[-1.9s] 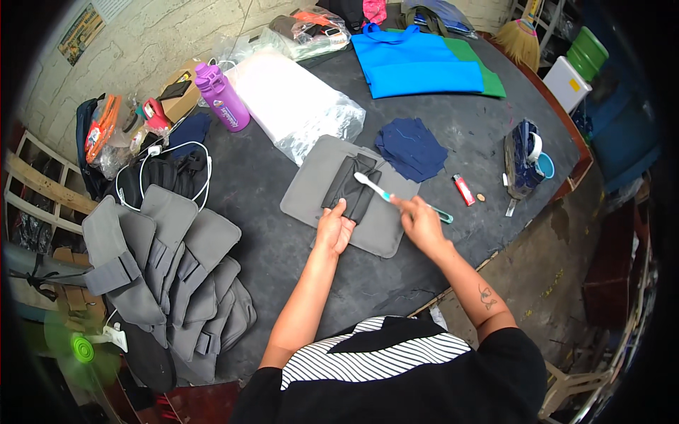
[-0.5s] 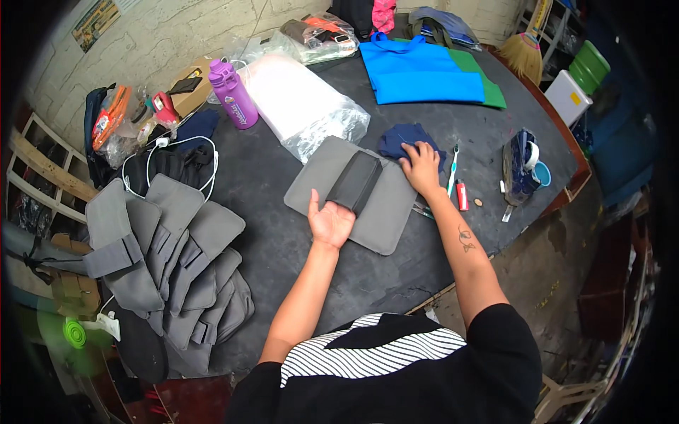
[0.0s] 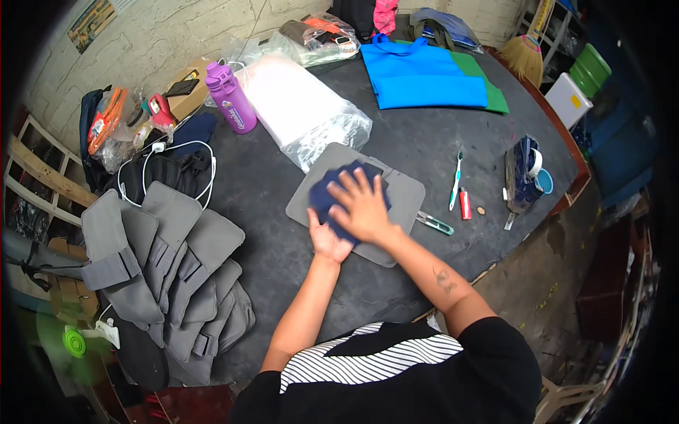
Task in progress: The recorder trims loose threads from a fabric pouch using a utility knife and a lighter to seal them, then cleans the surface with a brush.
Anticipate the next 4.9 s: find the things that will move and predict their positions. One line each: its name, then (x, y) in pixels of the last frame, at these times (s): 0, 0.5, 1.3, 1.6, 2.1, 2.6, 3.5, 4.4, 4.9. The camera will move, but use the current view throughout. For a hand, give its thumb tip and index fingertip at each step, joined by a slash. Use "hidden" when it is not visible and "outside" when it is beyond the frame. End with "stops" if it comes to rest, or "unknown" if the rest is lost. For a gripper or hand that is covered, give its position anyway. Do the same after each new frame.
gray fabric pouch with black pocket: (355, 204) (356, 204) (356, 205) (356, 205) (356, 197) (354, 188) stops
navy blue cloth: (348, 198) (355, 204) (429, 160) stops
green thread snips: (435, 223) (435, 223) (435, 223) (439, 226) (348, 241) (375, 211) (381, 207) (389, 207) (393, 212)
left hand: (308, 206)/(340, 188) (307, 209)/(343, 194) (305, 231)/(315, 223) (326, 232)/(326, 226) (333, 221)/(330, 219) (341, 207)/(340, 207) (330, 207)/(332, 207) (364, 205)/(362, 207) (355, 215)/(357, 209)
right hand: (333, 211)/(334, 186) (340, 213)/(345, 184) (437, 168)/(444, 153) (448, 230)/(452, 222) (358, 234)/(347, 221) (372, 206)/(381, 188) (374, 197)/(383, 187) (376, 206)/(383, 193) (386, 208)/(391, 198)

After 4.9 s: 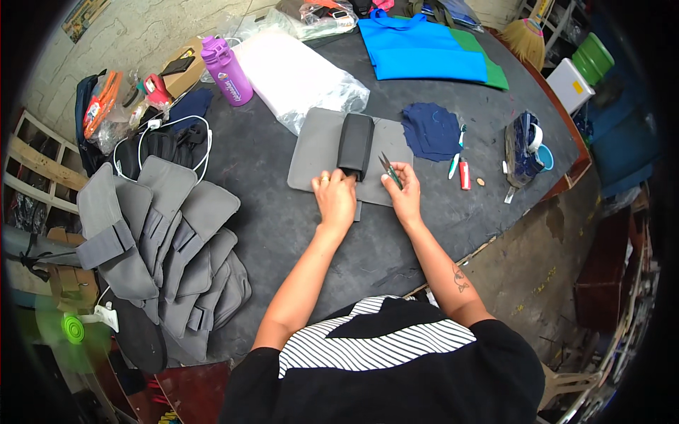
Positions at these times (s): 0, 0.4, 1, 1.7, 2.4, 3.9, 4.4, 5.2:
green thread snips: (392, 173) (376, 190) (371, 187) (357, 187) (385, 182) (371, 186) (463, 154) (373, 184)
left hand: (353, 182)/(355, 177) (352, 180)/(350, 179) (355, 182)/(353, 179) (328, 179)/(331, 178) (333, 179)/(336, 177) (351, 181)/(350, 179) (416, 252)/(431, 239) (355, 183)/(353, 181)
right hand: (384, 176)/(390, 167) (381, 195)/(384, 184) (379, 192)/(379, 185) (360, 191)/(361, 181) (382, 187)/(387, 174) (376, 189)/(377, 182) (463, 163)/(465, 158) (378, 189)/(379, 181)

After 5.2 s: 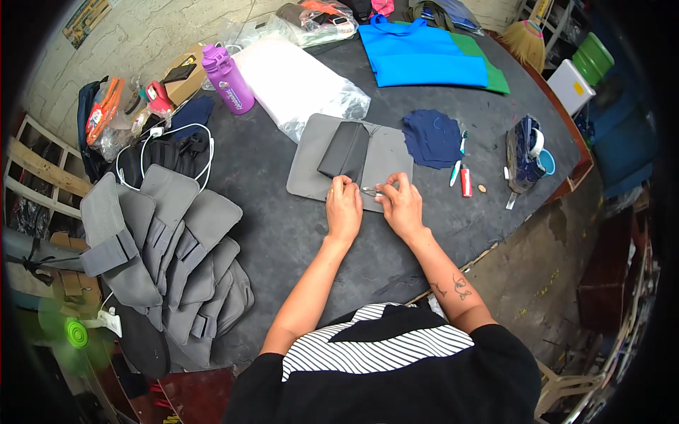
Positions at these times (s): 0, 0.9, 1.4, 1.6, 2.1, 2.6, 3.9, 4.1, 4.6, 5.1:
gray fabric pouch with black pocket: (350, 162) (354, 162) (354, 160) (349, 159) (348, 161) (349, 160) (340, 145) (335, 143) (305, 204) (308, 199)
green thread snips: (375, 193) (432, 211) (432, 211) (432, 211) (432, 211) (432, 211) (432, 211) (432, 211) (432, 204) (373, 192)
red lighter: (466, 181) (468, 177) (381, 183) (368, 195) (368, 195) (362, 201) (444, 203) (459, 197) (451, 203) (451, 203)
left hand: (357, 192)/(355, 189) (352, 178)/(354, 165) (340, 186)/(347, 162) (339, 186)/(346, 163) (341, 188)/(347, 163) (310, 177)/(333, 166) (315, 141)/(323, 141) (296, 136)/(300, 131) (290, 163)/(282, 151) (325, 204)/(317, 169)
right hand: (380, 198)/(380, 189) (459, 169)/(466, 168) (374, 182)/(379, 172) (362, 195)/(372, 186) (366, 194)/(377, 189) (353, 200)/(361, 190) (427, 192)/(437, 195) (439, 190)/(451, 190) (428, 208)/(433, 200) (355, 195)/(370, 183)

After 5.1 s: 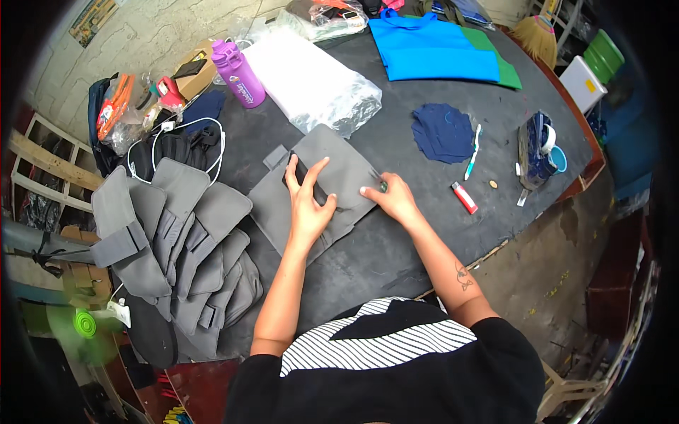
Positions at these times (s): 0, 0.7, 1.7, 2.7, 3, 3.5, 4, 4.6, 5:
gray fabric pouch with black pocket: (317, 192) (328, 179) (330, 182) (328, 182) (329, 180) (324, 183) stops
green thread snips: (382, 184) (397, 169) (361, 197) (381, 188) (398, 205) (398, 205) (398, 205) (391, 194) (402, 187)
red lighter: (464, 197) (464, 197) (464, 197) (464, 197) (455, 188) (357, 200) (353, 205) (387, 196) (412, 190)
left hand: (334, 196)/(327, 161) (356, 191)/(356, 189) (350, 183)/(349, 186) (343, 168)/(344, 175) (329, 175)/(331, 177) (316, 179)/(320, 179) unknown
right hand: (365, 188)/(380, 176) (380, 173)/(392, 170) (367, 198)/(372, 191) (381, 191)/(391, 181) (447, 185)/(460, 174) (358, 199)/(367, 190) (359, 203)/(366, 193) (401, 196)/(412, 184) (410, 192)/(412, 187)

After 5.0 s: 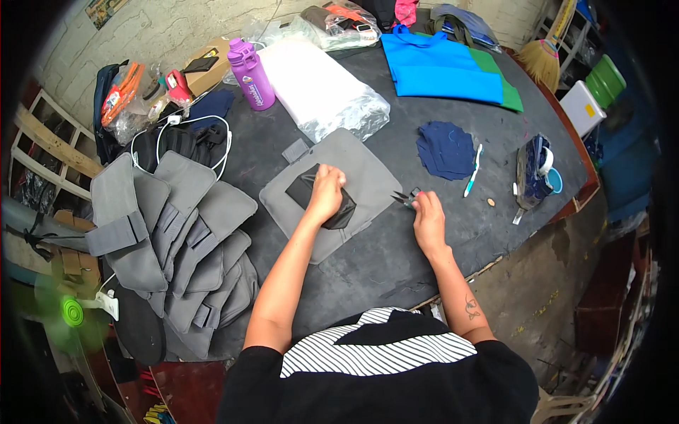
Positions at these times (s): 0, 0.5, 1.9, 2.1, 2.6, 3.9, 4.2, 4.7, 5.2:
gray fabric pouch with black pocket: (331, 194) (332, 195) (328, 178) stops
green thread snips: (408, 199) (373, 201) (360, 174) (353, 204) (353, 203) (370, 210) (416, 200) (453, 184) (458, 188)
red lighter: (417, 193) (417, 193) (417, 193) (417, 193) (417, 193) (417, 193) (417, 193) (417, 193) (432, 202)
left hand: (340, 183)/(342, 184) (322, 163)/(324, 164) (330, 197)/(332, 194) (330, 195)/(330, 194) (330, 193)/(329, 191) (337, 204)/(335, 198) (309, 211)/(312, 209) (220, 349)/(206, 350) (322, 154)/(302, 131)
right hand: (412, 205)/(414, 201) (359, 218)/(371, 192) (355, 185)/(368, 167) (359, 209)/(362, 197) (359, 206)/(362, 201) (371, 213)/(376, 205) (416, 208)/(423, 197) (446, 192)/(455, 183) (425, 207)/(430, 194)

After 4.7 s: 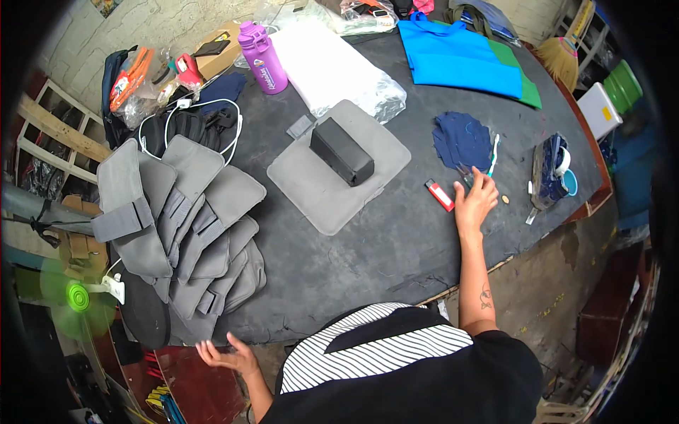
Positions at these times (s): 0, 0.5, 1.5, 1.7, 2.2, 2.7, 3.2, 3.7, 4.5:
gray fabric pouch with black pocket: (338, 165) (340, 170) (354, 166) (356, 165) (361, 158) (377, 149) (357, 148) (356, 187) (365, 185)
red lighter: (439, 195) (443, 194) (399, 176) (397, 176) (433, 167) (453, 159) (478, 165) (430, 179) (460, 182)
left hand: (223, 336)/(209, 337) (333, 141)/(313, 117) (334, 142)/(317, 143) (335, 142)/(317, 143) (331, 141)/(328, 132) (311, 149)/(333, 157) (342, 168)/(346, 152) (327, 169)/(334, 166) (301, 142)/(294, 130)
right hand: (459, 185)/(469, 176) (437, 200)/(443, 187) (393, 178)/(404, 172) (392, 178)/(402, 171) (411, 166)/(426, 154) (431, 152)/(434, 147) (486, 142)/(459, 137) (436, 156)/(420, 159) (398, 185)/(410, 161)

